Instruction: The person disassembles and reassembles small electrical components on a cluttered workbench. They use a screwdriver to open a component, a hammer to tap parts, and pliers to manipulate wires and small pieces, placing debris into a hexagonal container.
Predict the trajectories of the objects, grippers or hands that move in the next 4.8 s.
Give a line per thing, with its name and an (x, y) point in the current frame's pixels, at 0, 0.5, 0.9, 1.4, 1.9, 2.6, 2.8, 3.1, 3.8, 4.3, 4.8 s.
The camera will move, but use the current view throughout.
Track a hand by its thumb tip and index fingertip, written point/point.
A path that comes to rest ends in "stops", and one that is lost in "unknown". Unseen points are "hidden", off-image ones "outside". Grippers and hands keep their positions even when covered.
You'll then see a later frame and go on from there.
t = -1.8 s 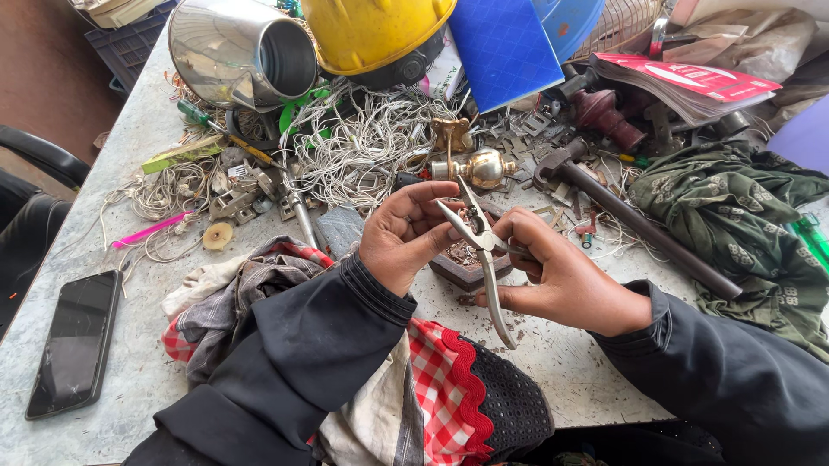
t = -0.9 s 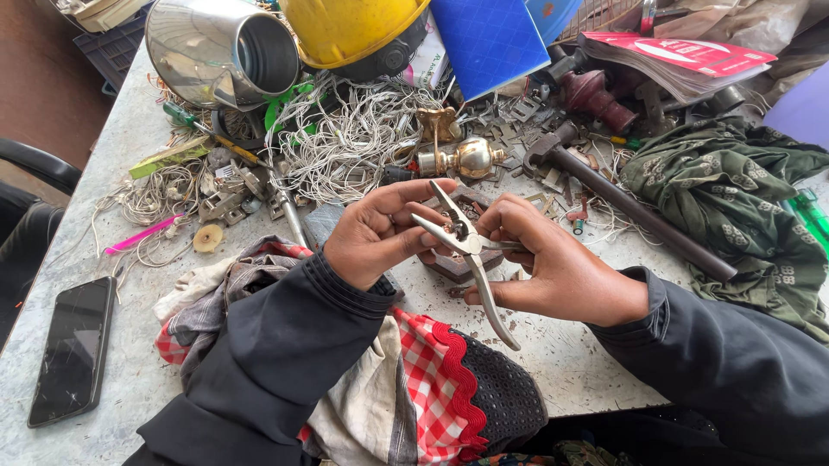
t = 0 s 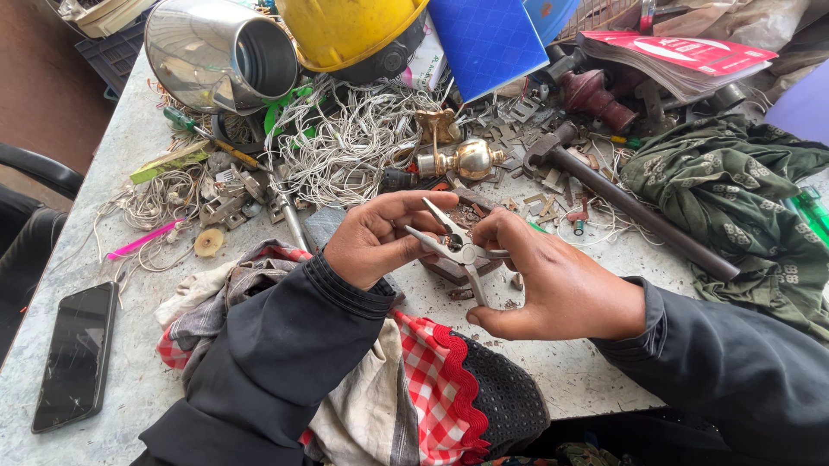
silver long-nose pliers: (465, 254) (472, 243) (483, 265) (498, 267) (503, 275) (510, 284) (514, 278) (518, 290) (524, 271) (525, 242) (527, 215)
left hand: (429, 244)/(448, 198) (449, 261)/(458, 222) (465, 282)/(471, 248) (477, 284)/(476, 249) (472, 285)/(487, 257) (479, 294)/(494, 268) (479, 308)/(489, 266) (478, 306)/(488, 276) (482, 300)/(485, 258) (467, 294)/(471, 270) (447, 260)/(456, 236)
right hand: (478, 319)/(477, 241) (491, 260)/(480, 215) (493, 257)/(484, 200) (507, 263)/(499, 222) (505, 268)/(488, 211) (520, 275)/(493, 238) (507, 274)/(491, 242) (521, 284)/(490, 252) (501, 275)/(488, 236) (557, 233)/(549, 201) (523, 232)/(520, 199)

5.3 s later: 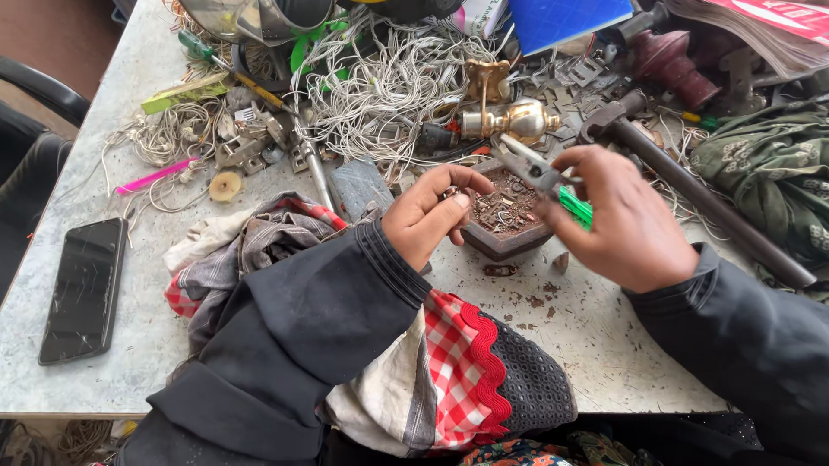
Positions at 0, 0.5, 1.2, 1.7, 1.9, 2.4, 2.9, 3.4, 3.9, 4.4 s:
silver long-nose pliers: (541, 175) (566, 156) (593, 143) (615, 160) stops
green-handled screwdriver: (573, 206) (581, 204) (619, 164) stops
small electrical component: (449, 194) (446, 201) (439, 197) (440, 197) (451, 206) (483, 197) (469, 218) stops
tiny copper piece: hidden hidden hidden hidden hidden (550, 189) (536, 202) (535, 201) (533, 206) (531, 207)
left hand: (463, 199)/(484, 188) (477, 205)/(486, 192) (468, 203)/(473, 176) (466, 195)/(476, 180) (485, 200)/(490, 192) (536, 199)/(535, 178) (522, 214)/(523, 204) stops
right hand: (542, 207)/(564, 166) (582, 174)/(592, 151) (607, 155)/(627, 155) (533, 218)/(537, 205) (530, 215)/(534, 203) (560, 191)/(552, 179) (556, 204)/(551, 187) (553, 205)/(548, 189) (540, 218)/(541, 202) (541, 220)/(542, 201)

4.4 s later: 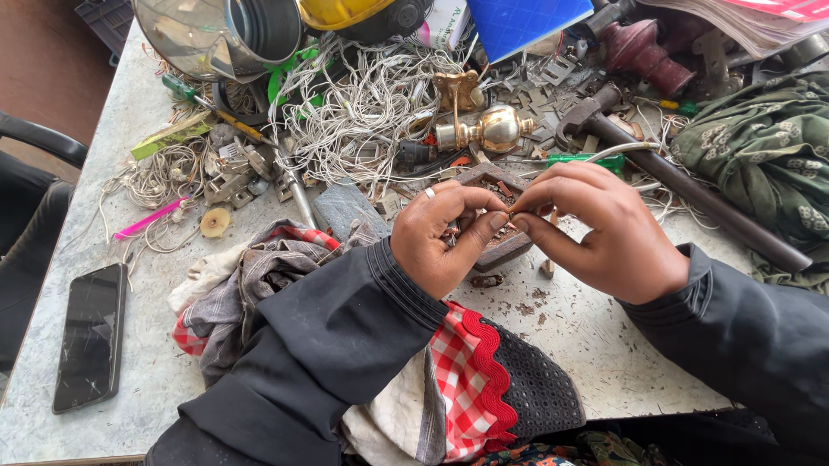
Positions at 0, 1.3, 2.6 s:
left hand: (498, 220)/(497, 209) (502, 221)/(503, 208) (507, 235)/(499, 223)

